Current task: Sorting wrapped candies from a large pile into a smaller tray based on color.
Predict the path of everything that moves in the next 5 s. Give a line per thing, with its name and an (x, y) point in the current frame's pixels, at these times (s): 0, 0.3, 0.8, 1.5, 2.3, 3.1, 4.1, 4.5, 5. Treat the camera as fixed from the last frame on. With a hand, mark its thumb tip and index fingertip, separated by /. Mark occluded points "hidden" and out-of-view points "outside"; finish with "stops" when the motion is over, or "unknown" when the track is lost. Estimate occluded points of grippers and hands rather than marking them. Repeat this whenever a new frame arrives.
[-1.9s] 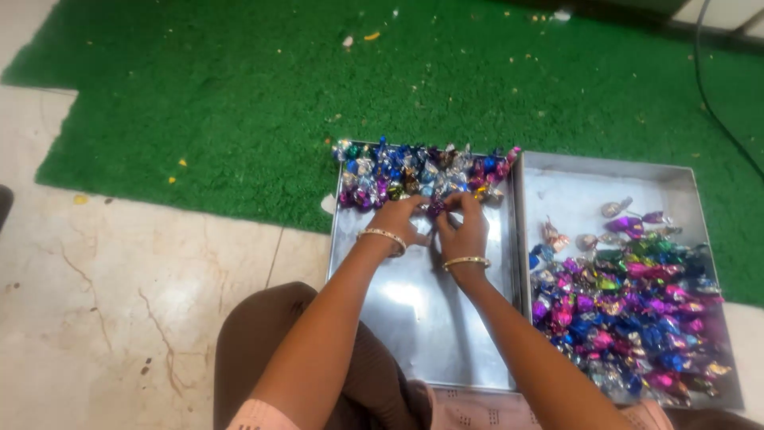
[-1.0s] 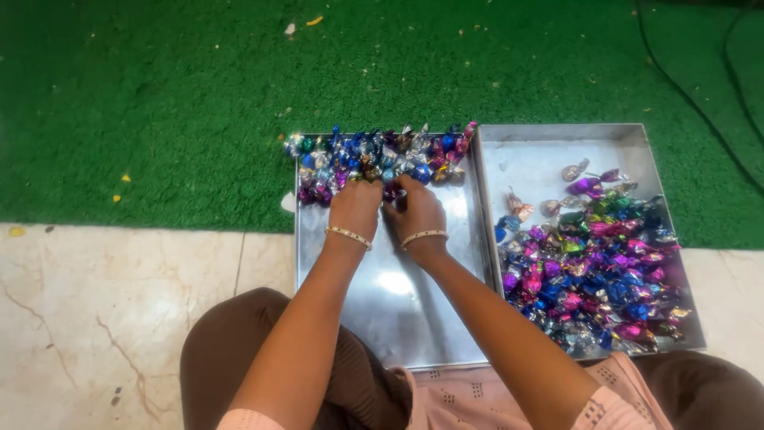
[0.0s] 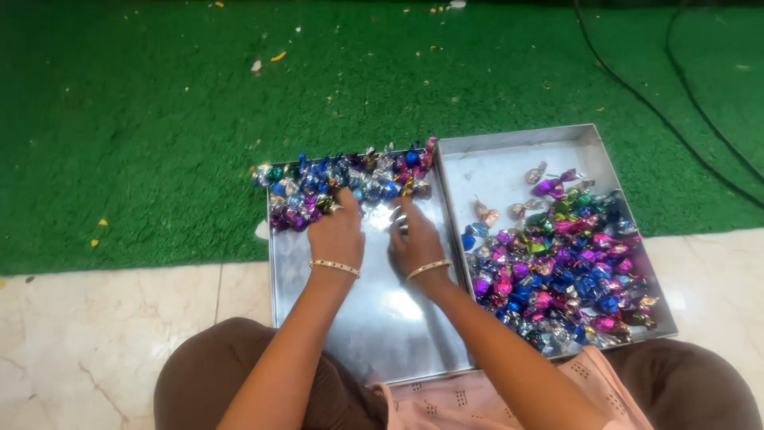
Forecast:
dark green foil candy: hidden hidden hidden (529, 219) (510, 198) (487, 195) hidden hidden hidden
violet foil candy: (547, 188) (547, 188) (547, 188) (522, 187) (519, 187) (506, 194) (413, 203) (405, 212) (397, 222)
left hand: (348, 215)/(341, 204) (423, 217)/(418, 201) (489, 218)/(483, 216) (504, 223)/(501, 213) (510, 211)/(510, 179) (504, 207)/(502, 190) (423, 219)/(404, 196) (384, 246)/(367, 232) (358, 245)/(342, 239)
right hand: (393, 225)/(394, 207) (451, 219)/(449, 207) (539, 219)/(550, 200) (516, 228)/(521, 200) (537, 188)/(536, 160) (517, 202)/(505, 184) (431, 215)/(415, 192) (383, 251)/(374, 220) (375, 237)/(381, 222)

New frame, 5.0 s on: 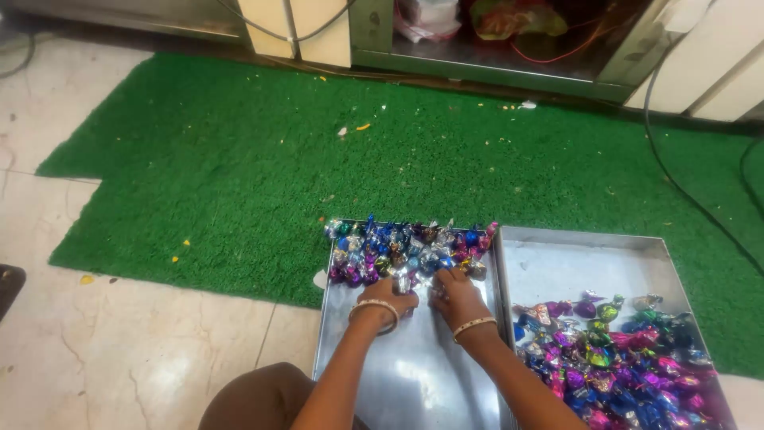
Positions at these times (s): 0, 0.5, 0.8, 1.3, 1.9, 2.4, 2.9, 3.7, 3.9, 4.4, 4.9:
dark green foil candy: hidden hidden hidden hidden hidden hidden (452, 286) (457, 304) (464, 300) (491, 291) (475, 282)
left hand: (415, 304)/(398, 294) (446, 305)/(445, 308) (444, 293)/(445, 300) (447, 299)/(449, 303) (459, 317)/(462, 311) (459, 313)/(454, 304) (447, 293)/(451, 280) (458, 312)/(461, 292) (458, 297)/(460, 278) (462, 310)/(462, 274) (461, 334)/(466, 308)
right hand: (431, 299)/(439, 286) (443, 289)/(449, 277) (451, 314)/(446, 289) (451, 311)/(450, 291) (451, 291)/(452, 277) (459, 297)/(458, 293) (467, 284)/(478, 275) (463, 278)/(473, 274) (470, 272)/(474, 286) (482, 294)/(489, 280) (477, 284)/(480, 272)

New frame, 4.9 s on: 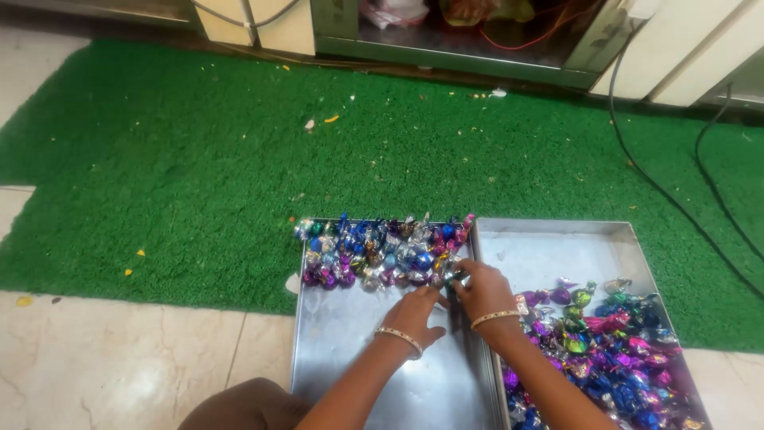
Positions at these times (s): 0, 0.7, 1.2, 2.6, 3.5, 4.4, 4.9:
lime green foil candy: (581, 297) (581, 297) hidden (596, 323) (600, 320) (531, 311) (402, 320)
purple foil candy: (561, 295) (561, 295) hidden (576, 311) (584, 309) (502, 301) (384, 321)
left hand: (442, 334)/(445, 307) (430, 332)/(444, 303) (529, 302)/(529, 289) (555, 351)/(530, 311) (560, 315)/(548, 308) (434, 311)/(425, 315) (327, 318)/(334, 309)
right hand: (455, 282)/(458, 269) (456, 278)/(464, 262) (538, 284)/(553, 267) (585, 328)/(575, 298) (577, 323)/(583, 304) (509, 299)/(510, 294) (379, 335)/(389, 297)

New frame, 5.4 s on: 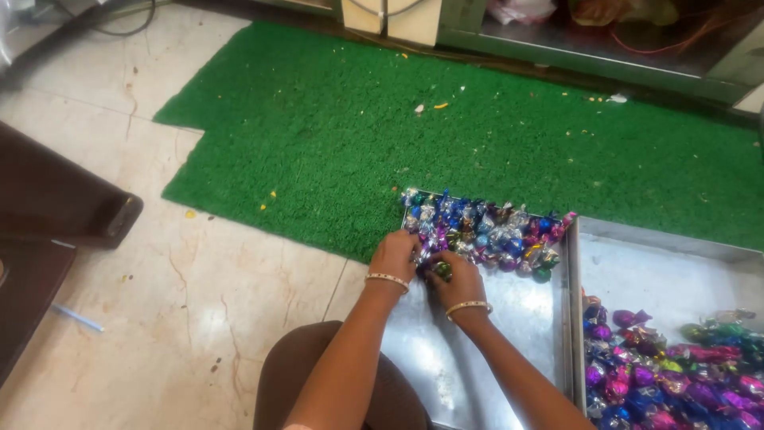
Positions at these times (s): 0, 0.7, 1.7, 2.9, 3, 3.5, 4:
lime green foil candy: (442, 270) (438, 266) (447, 258) (452, 252) stops
left hand: (408, 257)/(415, 252) (412, 274)/(415, 250) (399, 253)/(413, 244) (625, 316)/(645, 303) (633, 320)/(649, 306) (638, 326)/(673, 299) (661, 320)/(670, 326)
right hand: (428, 275)/(432, 260) (426, 264)/(431, 260) (441, 265)/(446, 257) (686, 313)/(703, 301) (692, 317)/(713, 307) (708, 332)/outside (697, 334)/(718, 303)

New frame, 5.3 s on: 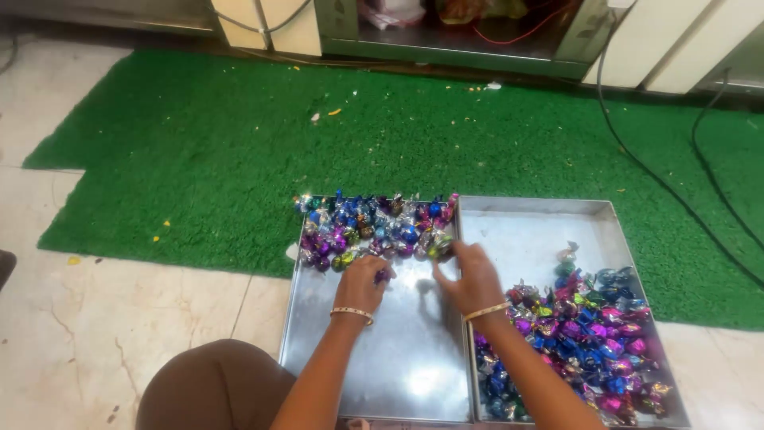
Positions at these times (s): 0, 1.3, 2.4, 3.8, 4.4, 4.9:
olive green foil candy: (443, 247) (387, 269) (383, 257) stops
plum foil candy: (382, 276) (369, 266) (364, 256) (373, 252) stops
left hand: (385, 284)/(389, 277) (357, 272)/(350, 237) (366, 265)/(358, 237) (522, 291)/(532, 269) (525, 289)/(525, 291) (512, 255)/(512, 251)
right hand: (433, 264)/(443, 257) (376, 279)/(392, 261) (389, 270)/(392, 256) (546, 290)/(573, 255) (545, 302)/(535, 282) (526, 265)/(527, 258)

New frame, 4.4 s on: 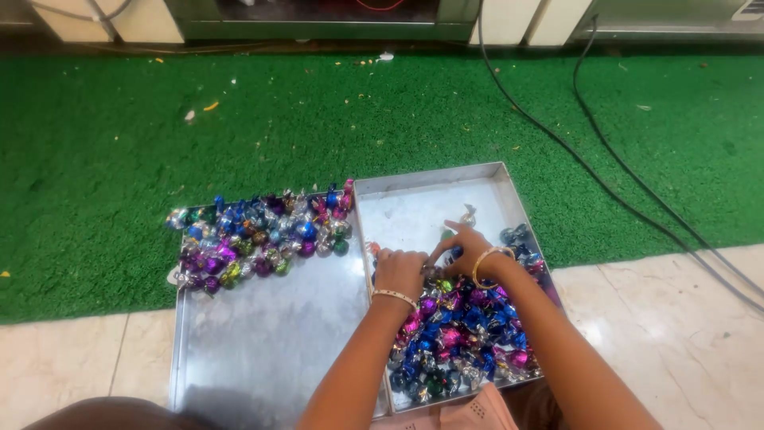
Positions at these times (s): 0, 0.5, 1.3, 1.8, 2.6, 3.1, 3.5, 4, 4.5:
magenta foil candy: hidden (414, 250) (308, 269) (302, 260) (312, 261) (319, 262) stops
dark red foil candy: hidden hidden (283, 276) hidden hidden (301, 265) stops
blue foil candy: hidden hidden hidden hidden hidden (509, 239) (492, 239) (473, 240) (441, 253)
teal foil candy: (413, 249) (413, 249) (413, 249) (413, 249) (445, 246) (461, 245) (461, 243) (460, 241) (425, 226)
left hand: (423, 271)/(424, 273) (397, 243)/(399, 237) (283, 272)/(282, 267) (282, 265)/(284, 260) (354, 250)/(353, 238) (443, 243)/(456, 234) (450, 253)/(466, 227) (444, 237)/(453, 230) (414, 244)/(427, 228)
right hand: (445, 278)/(433, 261) (418, 247)/(418, 240) (307, 269)/(298, 259) (299, 274)/(293, 256) (387, 239)/(391, 232) (500, 250)/(502, 221) (480, 250)/(478, 218) (468, 252)/(462, 224) (445, 238)/(442, 234)

